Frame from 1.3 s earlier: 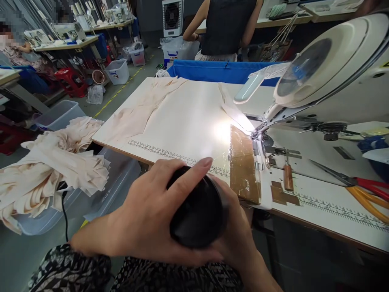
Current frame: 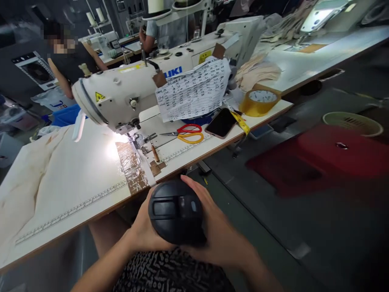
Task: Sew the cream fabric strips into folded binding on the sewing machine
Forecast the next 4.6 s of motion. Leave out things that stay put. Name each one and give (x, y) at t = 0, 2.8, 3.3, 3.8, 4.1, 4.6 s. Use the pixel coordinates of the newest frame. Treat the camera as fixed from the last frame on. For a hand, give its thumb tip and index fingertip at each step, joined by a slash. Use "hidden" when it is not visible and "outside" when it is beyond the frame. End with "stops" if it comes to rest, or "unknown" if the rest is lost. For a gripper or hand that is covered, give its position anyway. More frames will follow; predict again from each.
wooden-handled awl: (155, 152) hidden hidden hidden (89, 164) (70, 170)

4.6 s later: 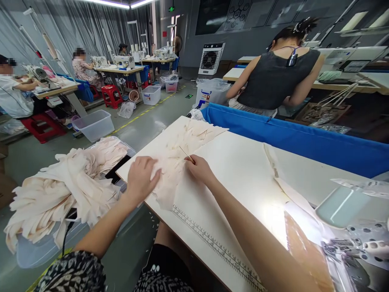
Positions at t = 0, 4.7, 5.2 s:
cream fabric piece: (170, 174) outside outside
left hand: (161, 169)/(159, 161) outside/(341, 286) outside/(330, 278)

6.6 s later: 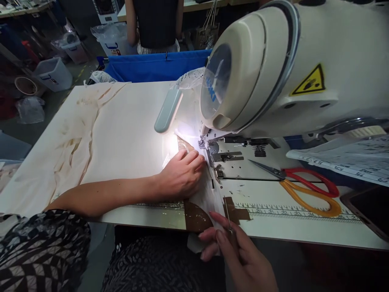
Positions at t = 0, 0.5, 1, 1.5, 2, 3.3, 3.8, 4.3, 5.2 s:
wooden-handled awl: (232, 235) (236, 234) (229, 206) (224, 185) (218, 174) (235, 226) hidden hidden (232, 215)
cream fabric piece: (208, 199) (210, 194) (197, 203) (210, 182) (205, 168) (213, 195) (215, 207) (216, 212) (211, 217)
left hand: (200, 178)/(198, 172) (199, 169)/(197, 164) (197, 151)/(197, 153) (200, 152)/(198, 153) (204, 152)/(199, 152) (200, 157)/(202, 159) (198, 169)/(199, 168) (191, 164)/(205, 157) (196, 160)/(202, 162)

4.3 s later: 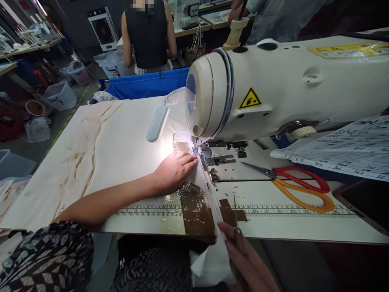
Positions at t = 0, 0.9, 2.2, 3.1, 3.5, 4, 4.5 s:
wooden-handled awl: hidden (226, 216) (216, 193) (215, 186) (210, 180) stops
cream fabric piece: (213, 215) (207, 220) (197, 201) (196, 190) (194, 186) stops
left hand: (186, 170)/(198, 163) (190, 166)/(197, 168) (190, 165)/(191, 165) (190, 156)/(188, 161) (193, 156)/(191, 160) stops

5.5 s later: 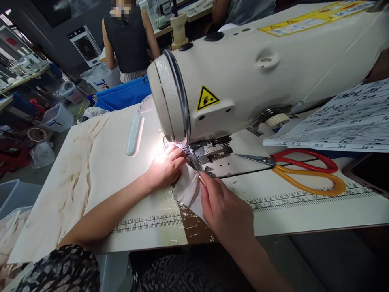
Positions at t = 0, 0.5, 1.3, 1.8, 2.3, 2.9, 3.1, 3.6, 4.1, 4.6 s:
wooden-handled awl: (201, 178) (230, 231) (219, 210) (211, 206) (203, 194) (202, 193) (217, 201) (240, 204) (231, 204) (201, 205)
cream fabric piece: (188, 188) (198, 216) (198, 210) (196, 206) (190, 191) (188, 187) (191, 186) (173, 159) (170, 159) (168, 152)
left hand: (178, 163)/(184, 165) (186, 173)/(189, 169) (192, 184)/(192, 167) (193, 193)/(194, 174) (187, 183)/(189, 167) (186, 181)/(190, 169) (188, 184)/(192, 170) (190, 188)/(192, 172) (190, 186)/(192, 172) (185, 176)/(185, 173)
right hand: (205, 182)/(203, 173) (227, 236)/(220, 224) (221, 216)/(215, 204) (215, 211)/(207, 202) (205, 199)/(200, 190) (200, 195)/(198, 190) (212, 200)/(210, 194) (228, 204)/(229, 199) (222, 206)/(225, 190) (194, 196)/(188, 191)

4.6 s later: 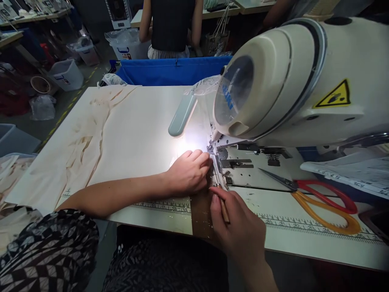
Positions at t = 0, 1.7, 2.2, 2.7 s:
wooden-handled awl: (222, 206) (191, 185) (146, 140) (205, 210)
cream fabric piece: (196, 144) (192, 136) stops
cream fabric piece: hidden (116, 147) (131, 157) (167, 188)
left hand: (206, 173)/(203, 170) (111, 165)/(116, 165) (143, 189)/(144, 190) (149, 167)/(149, 168)
right hand: (215, 195)/(210, 188) (178, 187)/(174, 171) (134, 142)/(135, 137) (189, 211)/(187, 204)

